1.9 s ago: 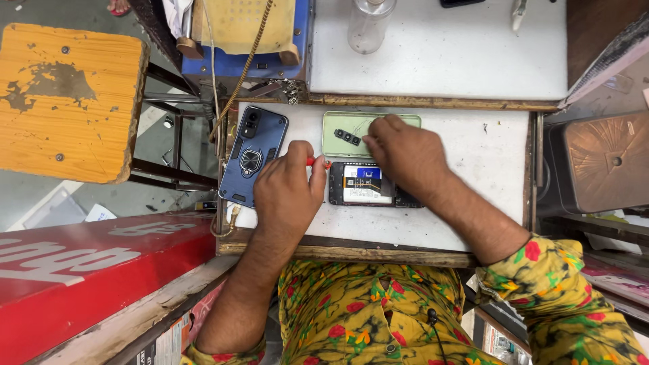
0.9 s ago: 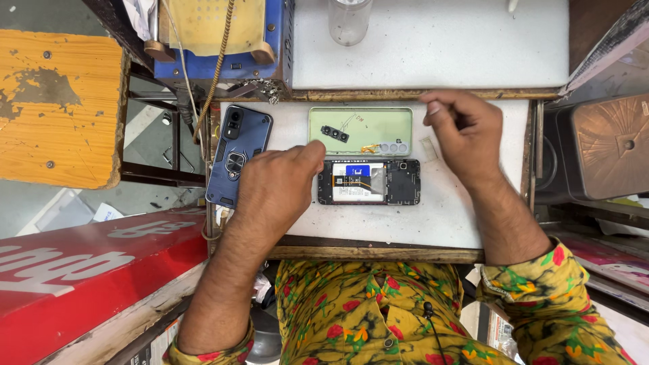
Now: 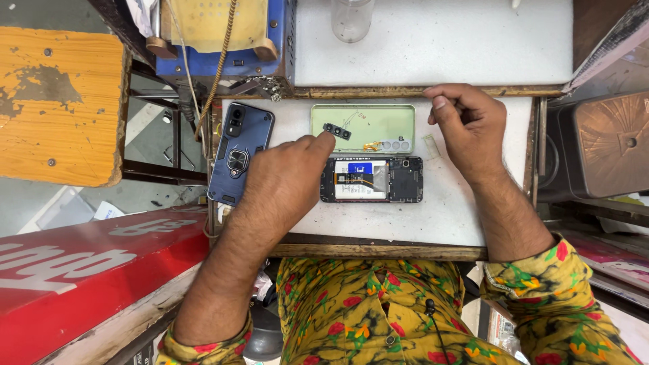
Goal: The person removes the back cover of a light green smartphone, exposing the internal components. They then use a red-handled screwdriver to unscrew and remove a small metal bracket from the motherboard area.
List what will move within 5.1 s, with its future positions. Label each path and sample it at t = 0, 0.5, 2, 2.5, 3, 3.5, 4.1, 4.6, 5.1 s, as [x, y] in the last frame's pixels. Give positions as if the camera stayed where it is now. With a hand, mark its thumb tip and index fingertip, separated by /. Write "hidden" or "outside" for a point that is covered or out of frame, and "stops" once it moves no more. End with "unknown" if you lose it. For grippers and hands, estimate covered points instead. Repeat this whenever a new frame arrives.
red-handled screwdriver: [312, 158] [306, 156] hidden [307, 154] [326, 160] [305, 169] [308, 173] [311, 173] [316, 171]
left hand: [321, 159]/[319, 141] [317, 159]/[308, 131] [321, 160]/[320, 141] [322, 150]/[304, 146] [338, 155]/[316, 141] [314, 165]/[301, 150] [317, 168]/[304, 153] [319, 171]/[309, 153] [330, 166]/[316, 147]
right hand: [436, 98]/[428, 93] [411, 109]/[404, 101] [382, 135]/[374, 125] [377, 144]/[370, 134] [356, 166]/[355, 152] [398, 122]/[381, 109] [419, 102]/[407, 96] stops

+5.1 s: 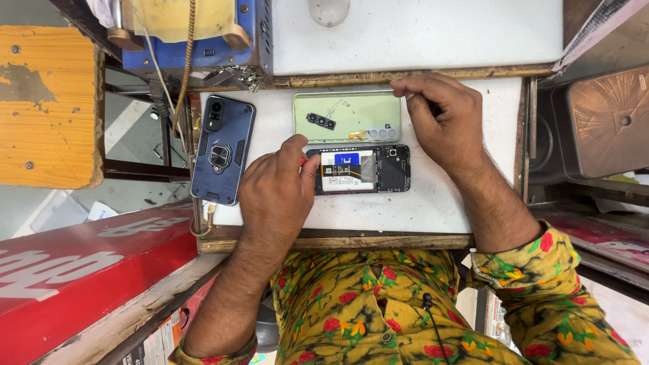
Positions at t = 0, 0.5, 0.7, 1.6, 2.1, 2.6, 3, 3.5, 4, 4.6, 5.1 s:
red-handled screwdriver: [303, 165] [302, 163] hidden hidden hidden hidden hidden [315, 153] [308, 156] [298, 161] [289, 163]
left hand: [318, 159]/[302, 140] [314, 158]/[300, 141] [317, 161]/[305, 141] [327, 170]/[330, 155] [324, 166]/[322, 155] [320, 160]/[325, 149] [322, 159]/[312, 144] [322, 156]/[309, 144] [315, 157]/[302, 146] [312, 153]/[298, 142] [300, 156]/[283, 141]
right hand: [411, 89]/[397, 84] [412, 90]/[397, 84] [411, 91]/[396, 85] [410, 95]/[393, 88] [409, 96]/[390, 87] [407, 97]/[387, 89] [405, 98]/[387, 91] [395, 108]/[377, 102] [337, 172]/[325, 154] [330, 171]/[323, 148] [327, 170]/[320, 153]

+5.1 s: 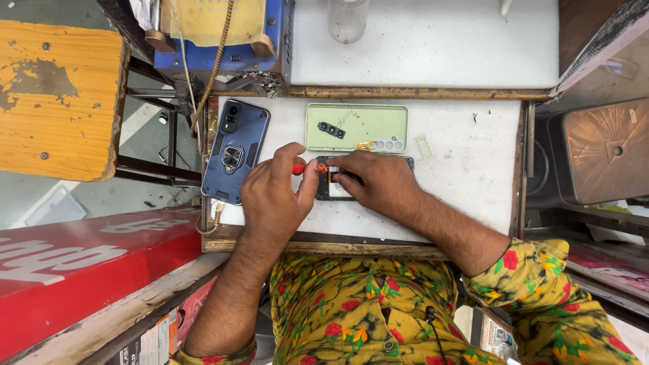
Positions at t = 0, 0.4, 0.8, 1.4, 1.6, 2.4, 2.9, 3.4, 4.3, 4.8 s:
red-handled screwdriver: [303, 169] [291, 173] [295, 182] [302, 185] [304, 185] [327, 181] hidden hidden hidden hidden
left hand: [314, 163]/[300, 148] [302, 167]/[283, 154] [304, 179]/[288, 161] [313, 181]/[299, 166] [316, 181]/[301, 166] [328, 185]/[323, 161] [326, 184]/[329, 162] [330, 183]/[325, 176] [334, 174]/[319, 163] [328, 179]/[320, 169]
right hand: [338, 180]/[332, 163] [354, 156]/[360, 151] [382, 122]/[378, 114] [421, 100]/[421, 95] [420, 102]/[420, 97] [416, 106]/[416, 100] [415, 106]/[415, 100] [411, 109]/[411, 103] [403, 121]/[398, 112] [340, 195]/[333, 173]

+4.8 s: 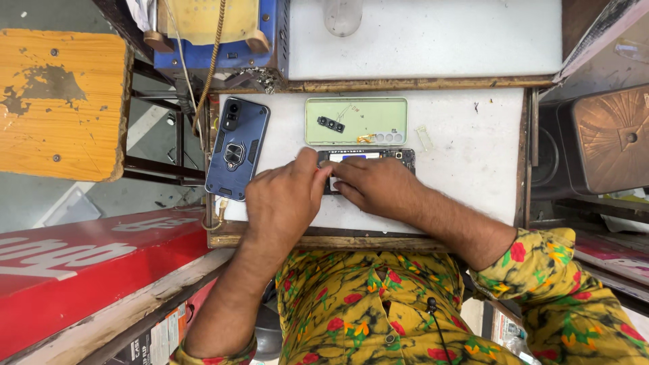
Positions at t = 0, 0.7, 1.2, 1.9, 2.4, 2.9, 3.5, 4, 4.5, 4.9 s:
red-handled screwdriver: hidden [323, 173] [314, 174] [302, 176] [293, 178] [293, 178] [309, 172] [301, 173] stops
left hand: [325, 173]/[316, 164] [327, 179]/[320, 163] [328, 176]/[320, 161] [316, 179]/[301, 155] [302, 181]/[287, 157] [304, 179]/[288, 158] [318, 178]/[309, 149] [316, 171]/[300, 150] [313, 174]/[292, 152] [314, 179]/[303, 159]
right hand: [338, 189]/[331, 168] [337, 186]/[324, 163] [340, 186]/[334, 168] [334, 183]/[325, 166] [328, 177]/[327, 166] [362, 120]/[361, 112] [382, 118]/[379, 110] [393, 110]/[391, 103] [405, 102]/[403, 97] [405, 102]/[402, 97]

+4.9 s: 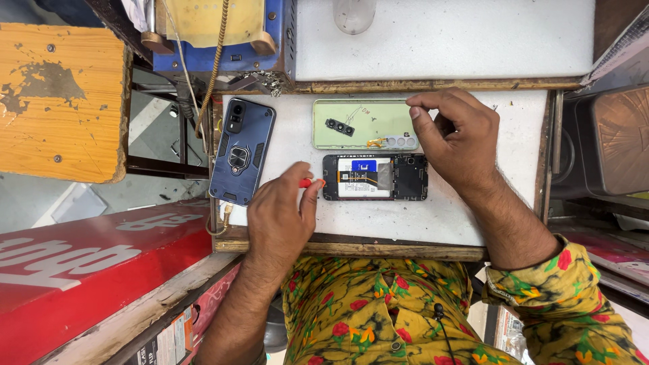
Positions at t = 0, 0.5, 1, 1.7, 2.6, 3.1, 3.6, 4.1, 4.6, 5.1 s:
red-handled screwdriver: [307, 182] [313, 182] [313, 186] hidden hidden [324, 186] [319, 178] [321, 180] [324, 182] [310, 178]
left hand: [320, 187]/[309, 167] [324, 186]/[308, 178] [318, 190]/[311, 182] [316, 197]/[322, 188] [326, 179]/[312, 158] [326, 184]/[316, 167] [327, 177]/[314, 159] [328, 169]/[314, 157] [326, 182]/[318, 165] [327, 171]/[306, 167]
right hand: [416, 108]/[413, 102] [418, 107]/[416, 101] [417, 108]/[414, 101] [416, 110]/[412, 103] [403, 116]/[400, 105] [398, 119]/[396, 106] [373, 168]/[365, 157] [349, 192]/[344, 183] [348, 190]/[339, 175] [347, 190]/[335, 169]

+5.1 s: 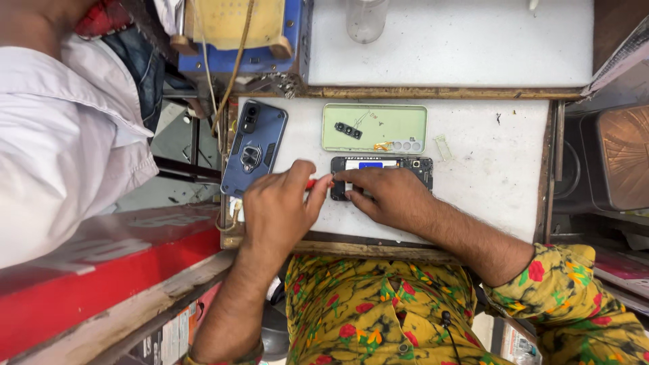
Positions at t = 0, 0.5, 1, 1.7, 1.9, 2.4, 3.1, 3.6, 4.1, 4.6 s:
red-handled screwdriver: [314, 184] [297, 184] [297, 184] [297, 194] [303, 201] [324, 204] [340, 196] stops
left hand: [331, 178]/[310, 174] [309, 178]/[293, 160] [302, 186]/[291, 169] [306, 186]/[292, 167] [312, 196]/[300, 174] [331, 203]/[322, 185] [346, 199]/[343, 176] [345, 201]/[340, 191] [347, 199]/[334, 187] [341, 200]/[335, 186]
right hand: [350, 198]/[339, 177] [347, 198]/[342, 184] [342, 191]/[336, 180] [365, 159]/[356, 145] [384, 145]/[374, 133] [471, 95]/[466, 90] [473, 98]/[467, 94] [460, 101]/[455, 95] [402, 162]/[394, 152] [367, 206]/[358, 196]

